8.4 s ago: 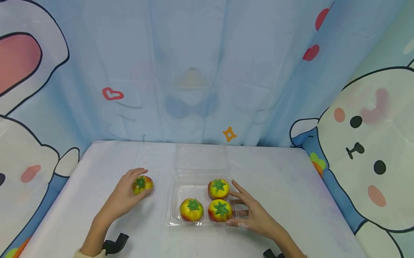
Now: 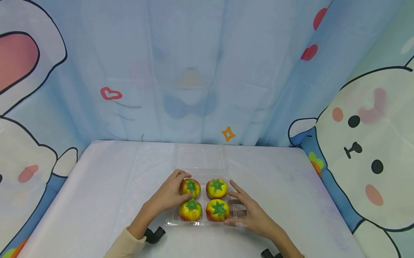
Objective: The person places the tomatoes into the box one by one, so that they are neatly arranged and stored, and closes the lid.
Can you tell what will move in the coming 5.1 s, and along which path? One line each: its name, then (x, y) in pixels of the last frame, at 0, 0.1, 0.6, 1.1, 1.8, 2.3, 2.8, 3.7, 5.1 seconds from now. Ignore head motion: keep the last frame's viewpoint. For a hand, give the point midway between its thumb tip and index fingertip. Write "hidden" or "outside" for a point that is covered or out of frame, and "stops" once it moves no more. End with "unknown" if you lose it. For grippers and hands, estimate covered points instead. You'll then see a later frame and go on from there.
left hand: (204, 184) (203, 183) (191, 166) (183, 156) (186, 155) (188, 155) (187, 153) (185, 152) (177, 192)

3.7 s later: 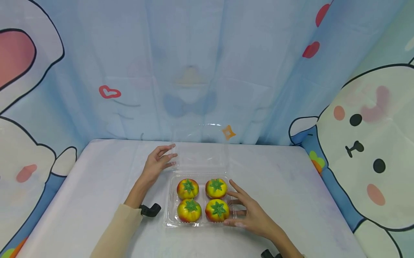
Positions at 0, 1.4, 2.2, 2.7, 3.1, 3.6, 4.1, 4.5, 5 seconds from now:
clear plastic box with hinged lid: (200, 182) (201, 194) (202, 197) stops
left hand: (185, 151) (177, 191) (182, 206) stops
right hand: (234, 203) (235, 199) (234, 204) (239, 204) (245, 204) (247, 220) (248, 224) stops

